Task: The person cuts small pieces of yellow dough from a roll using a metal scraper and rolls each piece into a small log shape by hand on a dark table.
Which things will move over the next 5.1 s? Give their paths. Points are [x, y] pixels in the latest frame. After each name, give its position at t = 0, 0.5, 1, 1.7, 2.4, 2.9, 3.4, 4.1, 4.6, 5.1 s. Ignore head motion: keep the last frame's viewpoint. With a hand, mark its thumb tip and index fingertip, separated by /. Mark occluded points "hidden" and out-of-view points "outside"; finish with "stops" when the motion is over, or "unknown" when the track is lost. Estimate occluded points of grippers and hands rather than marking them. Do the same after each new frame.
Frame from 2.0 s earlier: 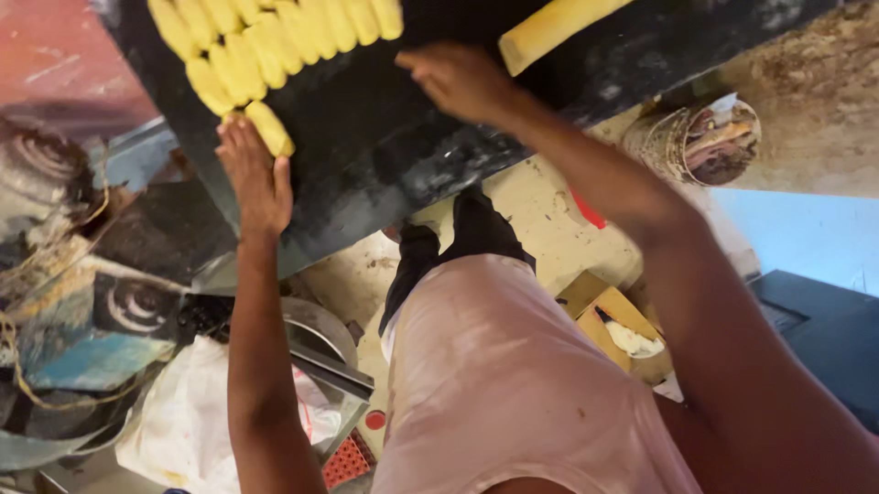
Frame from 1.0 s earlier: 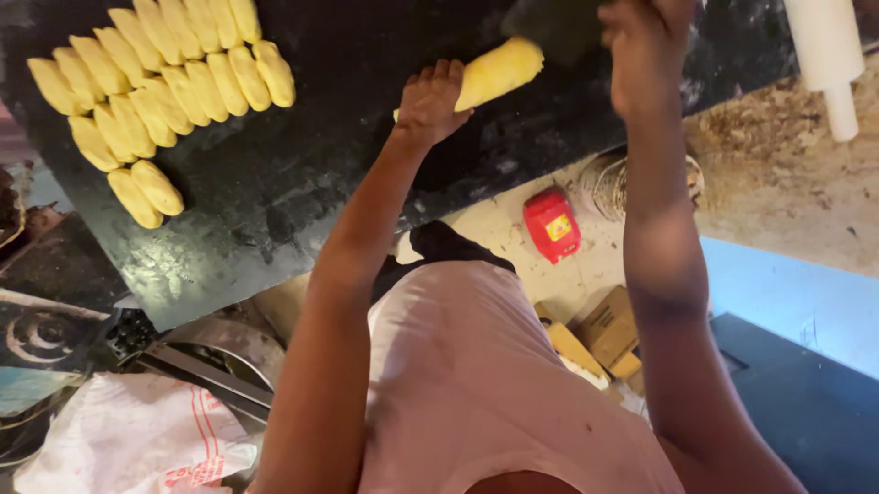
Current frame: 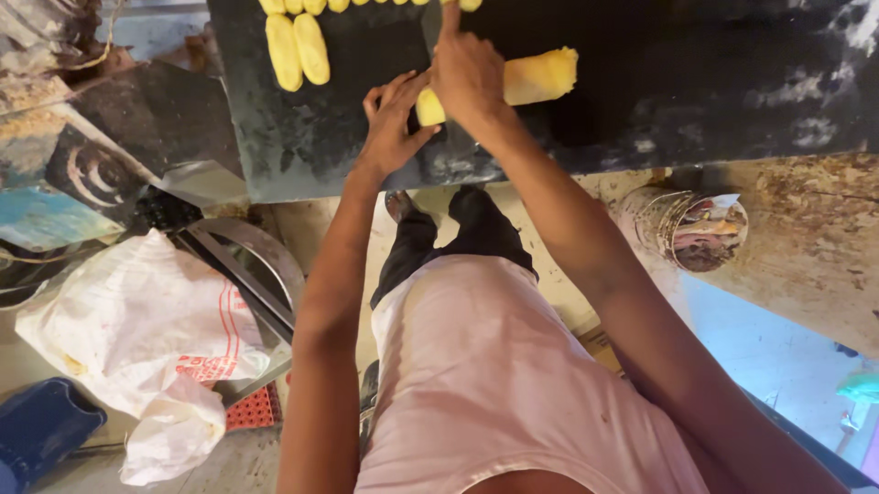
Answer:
metal dough scraper: [442, 62] [422, 74] [435, 75] [636, 35] stops
small yellow dough piece: hidden hidden [405, 95] [384, 149] [364, 139] [366, 147] [363, 145] [357, 159] [335, 54] [336, 51]
left hand: [435, 136]/[428, 78] [432, 132]/[427, 87] [412, 114]/[407, 74] [345, 101]/[369, 93] [308, 135]/[313, 74] [310, 132]/[317, 66] [260, 141]/[286, 74] [358, 164]/[333, 130] [347, 87]/[334, 79] [334, 121]/[322, 104]
right hand: [437, 52]/outside [435, 52]/outside [440, 41]/[467, 12] [383, 168]/[373, 128] [415, 103]/[391, 55] [413, 103]/[404, 50] [375, 108]/[387, 38] [351, 153]/[350, 121] [341, 20]/[343, 5] [348, 69]/[346, 16]

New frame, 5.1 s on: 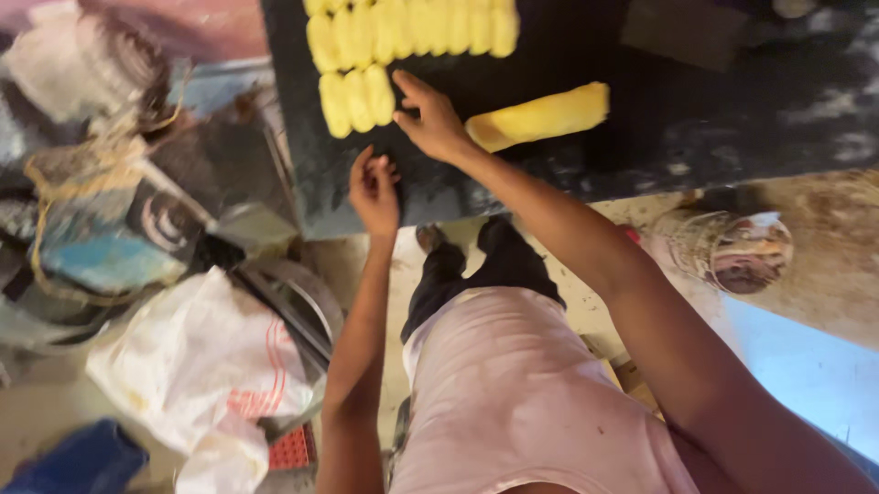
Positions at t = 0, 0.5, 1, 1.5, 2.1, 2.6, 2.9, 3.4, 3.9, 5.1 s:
metal dough scraper: [684, 30] [714, 14] [697, 64] [516, 106] [496, 100] [663, 66] [690, 60] stops
small yellow dough piece: hidden hidden hidden hidden [475, 142] [425, 155] [451, 174] [444, 161] [438, 158] [435, 164]
left hand: [383, 161]/[372, 147] [411, 164]/[398, 153] [495, 166]/[490, 109] [487, 161]/[488, 117] [482, 164]/[482, 122] [428, 151]/[431, 128] [455, 176]/[438, 138] [378, 176]/[379, 137] [405, 152]/[405, 116] [393, 200]/[378, 180]
right hand: [396, 114]/[394, 69] [687, 62]/outside [606, 67]/[624, 34] [494, 89]/[513, 49] [486, 91]/[502, 60] [699, 45]/[699, 46] [492, 188]/[516, 126] [460, 136]/[450, 120] [475, 128]/[456, 96] [423, 146]/[421, 109]

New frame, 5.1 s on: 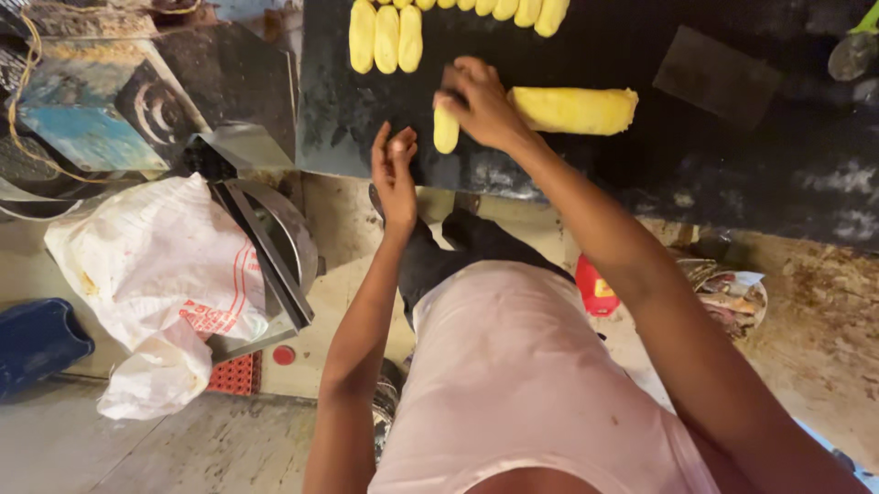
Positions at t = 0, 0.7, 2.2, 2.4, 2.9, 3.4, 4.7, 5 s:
metal dough scraper: [717, 77] [717, 77] [715, 76] [598, 88] [546, 90] [539, 82] [706, 117] [706, 117]
small yellow dough piece: [446, 125] [449, 85] hidden hidden hidden hidden [433, 39] [433, 39]
small yellow dough piece: hidden hidden hidden hidden [512, 114] [505, 116] [462, 138] [456, 138]
left hand: [395, 150]/[385, 126] [450, 106]/[440, 85] [514, 142]/[517, 78] [522, 139]/[538, 78] [520, 138]/[531, 88] [512, 136]/[524, 95] [417, 131]/[418, 82] [410, 118]/[415, 68]
right hand: [438, 101]/[447, 63] [455, 71]/[450, 53] [679, 52]/[693, 75] [588, 53]/[623, 38] [543, 54]/[562, 40] [530, 52]/[560, 20] [497, 116]/[491, 74] [519, 109]/[513, 69]

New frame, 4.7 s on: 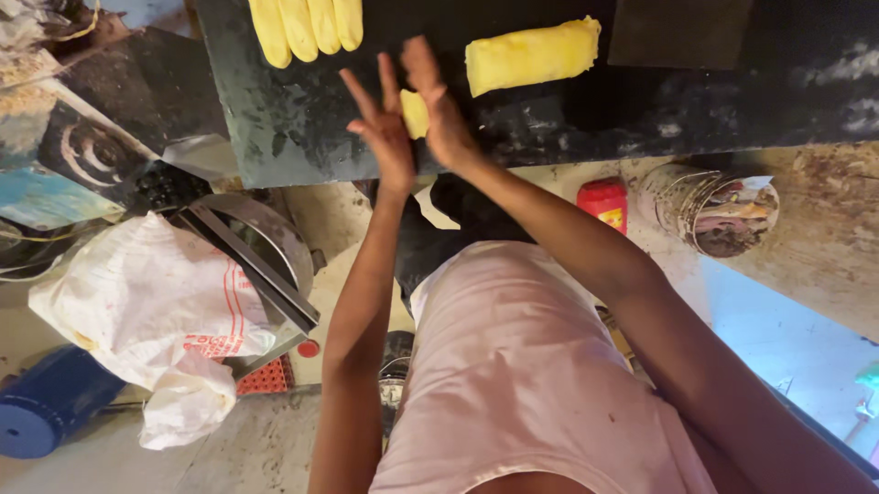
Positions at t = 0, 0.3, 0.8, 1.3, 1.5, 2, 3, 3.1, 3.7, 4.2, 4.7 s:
metal dough scraper: [679, 30] [679, 30] [679, 30] [679, 30] [679, 30] [679, 30] [679, 30] [679, 30] [609, 51] [509, 49] [493, 33]
small yellow dough piece: [413, 114] [407, 115] [407, 115] [407, 115] [407, 115] [398, 77] [371, 4] stops
left hand: [354, 128]/[345, 68] [340, 116]/[335, 53] [346, 147]/[332, 92] [301, 160]/[291, 108] [297, 147]/[306, 101] [389, 109]/[395, 85] [387, 117]/[380, 93] [413, 123]/[406, 96] [489, 103]/[491, 34] [489, 97]/[490, 42] [480, 98]/[483, 44]
right hand: [438, 90]/[424, 38] [460, 77]/[447, 26] [455, 111]/[438, 66] [354, 95]/[373, 21] [361, 63]/[374, 10] [387, 95]/[383, 65] [514, 21]/outside [621, 44]/outside [597, 21]/outside [501, 9]/outside [489, 9]/outside

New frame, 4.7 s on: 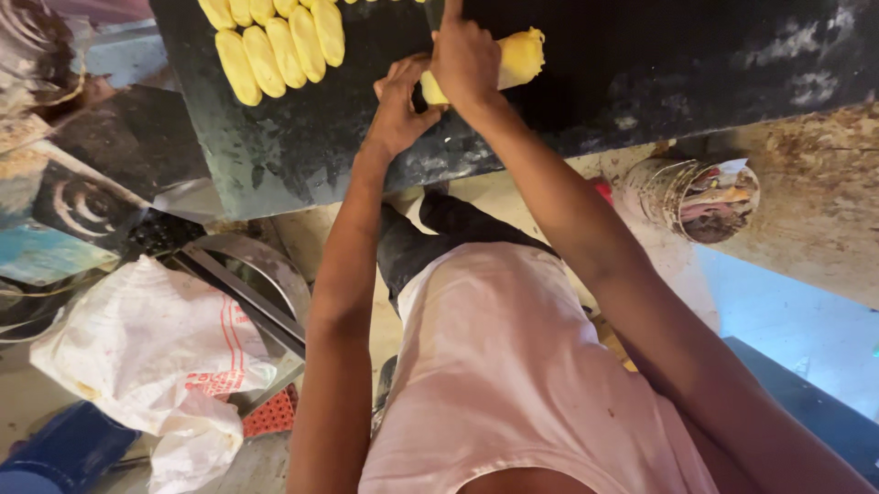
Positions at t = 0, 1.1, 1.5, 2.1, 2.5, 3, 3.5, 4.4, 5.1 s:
metal dough scraper: [444, 55] [624, 49] [624, 49] [624, 49] [624, 49] [624, 49] [624, 49] [624, 49] [590, 34]
small yellow dough piece: [431, 89] [389, 118] [383, 126] [379, 128] [379, 129] [379, 129] [377, 121] [354, 35] [354, 35]
left hand: [441, 115]/[437, 66] [348, 116]/[308, 84] [327, 130]/[318, 83] [322, 127]/[321, 79] [338, 152]/[331, 109] [308, 167]/[307, 135] [381, 139]/[370, 106] [361, 119]/[358, 103] [462, 114]/[456, 49]
right hand: [439, 35]/outside [377, 147]/[391, 97] [410, 106]/[394, 53] [419, 97]/[402, 54] [424, 97]/[405, 59] [345, 75]/[346, 25] [374, 127]/[363, 105] [485, 36]/outside [578, 30]/outside

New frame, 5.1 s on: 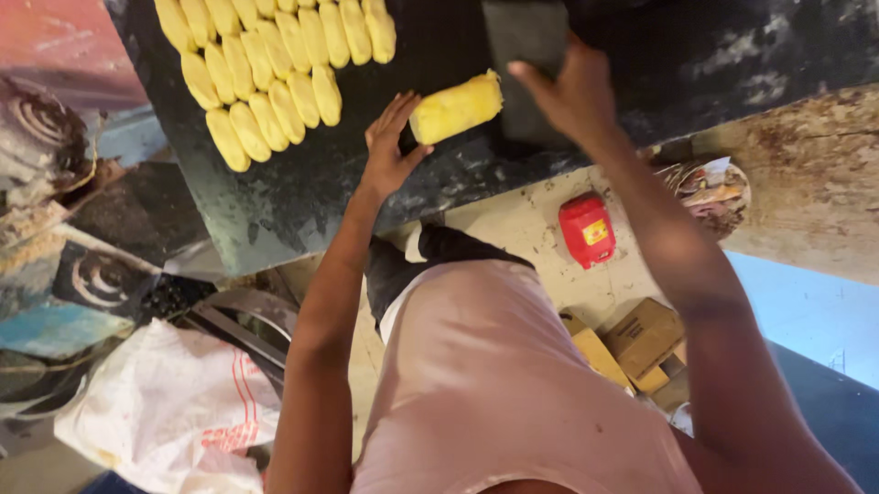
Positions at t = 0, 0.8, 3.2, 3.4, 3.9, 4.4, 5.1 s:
metal dough scraper: [530, 71] [434, 102] [592, 74] stops
small yellow dough piece: hidden [420, 129] [480, 34] [376, 161] [366, 176] [363, 177] [358, 179]
left hand: [432, 152]/[418, 97] [428, 151]/[419, 103] [329, 201]/[329, 189] [319, 193]/[329, 174] [327, 183]/[351, 148] [286, 204]/[320, 158] [300, 190]/[328, 143]
right hand: [519, 69]/[542, 29] [420, 76]/[433, 57] [473, 26]/outside [361, 168]/[369, 132] [380, 178]/[368, 145] [324, 165]/[334, 117] [404, 164]/[385, 127]

